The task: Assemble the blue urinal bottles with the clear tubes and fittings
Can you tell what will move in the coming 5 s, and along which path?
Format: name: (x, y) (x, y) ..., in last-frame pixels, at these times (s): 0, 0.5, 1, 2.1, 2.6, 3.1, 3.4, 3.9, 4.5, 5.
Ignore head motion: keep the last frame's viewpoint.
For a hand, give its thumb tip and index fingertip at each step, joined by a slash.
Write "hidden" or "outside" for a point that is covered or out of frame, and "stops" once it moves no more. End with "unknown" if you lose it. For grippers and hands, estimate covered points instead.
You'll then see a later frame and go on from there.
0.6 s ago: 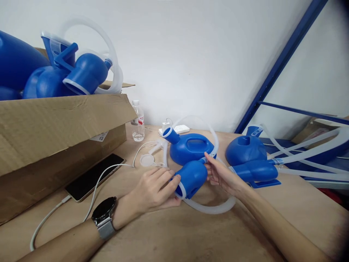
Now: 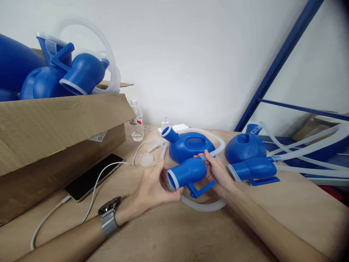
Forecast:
blue urinal receiver cup with handle: (189, 173) (189, 178) (185, 172) (191, 172) (193, 169) (195, 164) (195, 163) (191, 174) (191, 171) (196, 177)
clear lid with strap: (146, 159) (146, 159) (146, 159) (146, 159) (149, 159) (151, 159) (154, 159) (168, 170) (173, 165) (178, 175)
left hand: (180, 187)/(168, 175) (180, 191)/(173, 188) (174, 184)/(162, 172) (180, 184)/(178, 157) (153, 154)/(156, 148) (147, 162)/(155, 160) (152, 155)/(159, 151) (163, 157)/(172, 151) (173, 168)/(176, 155) (179, 190)/(183, 166)
right hand: (200, 148)/(199, 154) (199, 147)/(198, 156) (200, 148)/(200, 156) (196, 157)/(191, 163) (199, 165)/(188, 159) (204, 157)/(194, 155) (203, 157)/(193, 154) (193, 159)/(189, 172) (193, 157)/(187, 172) (195, 158)/(192, 172)

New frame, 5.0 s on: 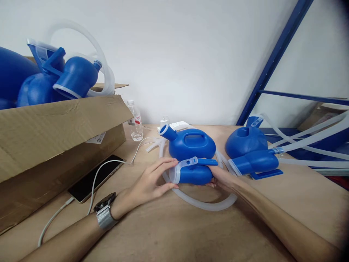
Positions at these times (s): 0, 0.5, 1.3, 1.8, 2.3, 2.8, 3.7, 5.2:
blue urinal receiver cup with handle: (195, 173) (193, 177) (187, 180) (183, 182) (183, 187) (186, 180) (173, 161) (169, 163)
clear lid with strap: (175, 172) (173, 175) (167, 183) (166, 183) (168, 188) (169, 178) (152, 160) (151, 162)
left hand: (178, 187)/(180, 163) (183, 180)/(185, 173) (179, 169)/(171, 180) (178, 171)/(173, 183) (182, 175)/(180, 187) (185, 186)/(182, 164) (167, 158)/(163, 148) (163, 159)/(161, 145)
right hand: (194, 155)/(192, 169) (190, 157)/(187, 171) (190, 153)/(183, 166) (179, 175)/(180, 174) (185, 179)/(185, 179) (183, 167)/(184, 166) (199, 163)/(198, 164) (191, 168)/(185, 160)

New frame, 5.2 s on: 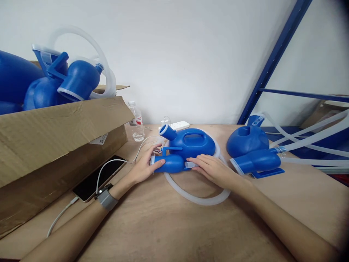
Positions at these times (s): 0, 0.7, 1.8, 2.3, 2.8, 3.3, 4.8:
clear corrugated tube: (199, 201) (198, 201) (192, 199) (192, 197) stops
left hand: (165, 159)/(163, 145) (189, 191)/(193, 172) (185, 173)/(190, 176) (182, 173)/(183, 179) (185, 181)/(192, 177) (179, 189)/(181, 190) (165, 170)/(165, 147)
right hand: (192, 168)/(186, 160) (190, 173)/(186, 167) (187, 175)/(186, 172) (185, 179)/(184, 176) (189, 176)/(184, 173) (190, 183)/(183, 177) (198, 167)/(194, 164)

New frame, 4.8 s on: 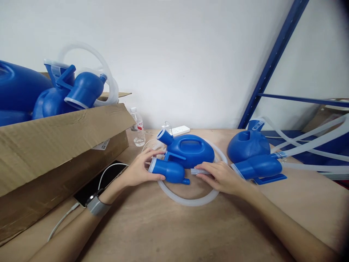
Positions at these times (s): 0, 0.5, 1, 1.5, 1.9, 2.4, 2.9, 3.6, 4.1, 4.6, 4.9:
blue urinal receiver cup with handle: (169, 170) (167, 160) (168, 161) (170, 164) (168, 162) (164, 160) (165, 159) (169, 163) (167, 162) (167, 161) (165, 159)
clear corrugated tube: (191, 202) (189, 199) (189, 197) (190, 200) (191, 198) (195, 202) (196, 200) stops
clear lid with strap: (152, 165) (148, 160) (147, 162) (149, 166) (146, 163) (144, 161) (144, 160) (149, 164) (147, 164) (146, 162) (145, 161)
left hand: (165, 176)/(165, 152) (163, 167)/(158, 153) (169, 171)/(157, 154) (173, 176)/(158, 158) (168, 170)/(157, 154) (165, 167)/(155, 152) (165, 166)/(155, 153) (169, 171)/(160, 155) (168, 170)/(159, 155) (168, 168)/(157, 154) (166, 165)/(156, 153)
right hand: (198, 172)/(194, 169) (200, 170)/(193, 164) (199, 168)/(190, 164) (198, 171)/(189, 168) (197, 171)/(192, 159) (205, 175)/(203, 171) (206, 172)/(194, 160) (190, 173)/(190, 167) (194, 170)/(188, 165) (195, 168)/(189, 161) (195, 164)/(202, 158)

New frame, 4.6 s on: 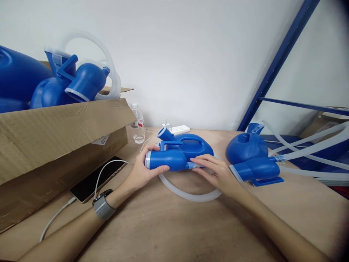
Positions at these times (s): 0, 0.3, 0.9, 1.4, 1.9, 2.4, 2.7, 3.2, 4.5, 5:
blue urinal receiver cup with handle: (167, 159) (166, 157) (163, 153) (166, 156) (169, 159) (169, 159) (170, 162) (174, 166) (174, 166) (169, 158)
clear corrugated tube: (195, 197) (193, 198) (188, 201) (187, 203) (187, 202) (187, 200) (187, 192) (194, 196) (193, 212) (193, 209)
clear lid with strap: (147, 159) (147, 158) (143, 155) (147, 159) (148, 163) (148, 164) (150, 169) (154, 174) (153, 175) (150, 165)
small metal hose clamp: hidden (209, 165) (194, 157) (196, 161) (196, 162) (194, 164) (194, 164) (195, 164) (196, 165) (193, 163)
left hand: (168, 167)/(158, 152) (166, 163)/(157, 151) (163, 156)/(153, 147) (167, 159)/(157, 151) (168, 165)/(157, 152) (168, 167)/(155, 153) (171, 172)/(157, 154) (170, 179)/(161, 164) (174, 178)/(161, 159) (168, 166)/(156, 151)
right hand: (195, 167)/(189, 160) (195, 163)/(202, 158) (195, 159)/(191, 160) (198, 157)/(193, 157) (195, 160)/(191, 159) (194, 162)/(192, 164) (194, 162)/(194, 163) (192, 164)/(193, 165) (193, 163)/(194, 163) (192, 162)/(191, 159)

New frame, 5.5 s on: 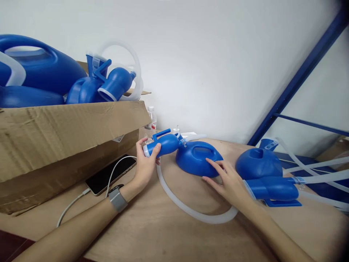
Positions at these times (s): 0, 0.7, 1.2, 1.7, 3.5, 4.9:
blue urinal receiver cup with handle: (163, 145) (194, 188) stops
clear corrugated tube: (201, 217) (201, 220) (201, 220) (202, 220) (210, 223) (244, 139)
clear lid with strap: (146, 151) (181, 195) stops
small metal hose clamp: (184, 144) (210, 173) (210, 173) (210, 173) hidden hidden
left hand: (160, 143)/(149, 139) (176, 160)/(181, 171) (173, 151)/(176, 147) (178, 149)/(176, 146) (183, 148)/(175, 146) (178, 151)/(180, 142)
right hand: (205, 174)/(204, 159) (211, 167)/(211, 156) (207, 170)/(206, 155) (206, 169)/(208, 159) unknown

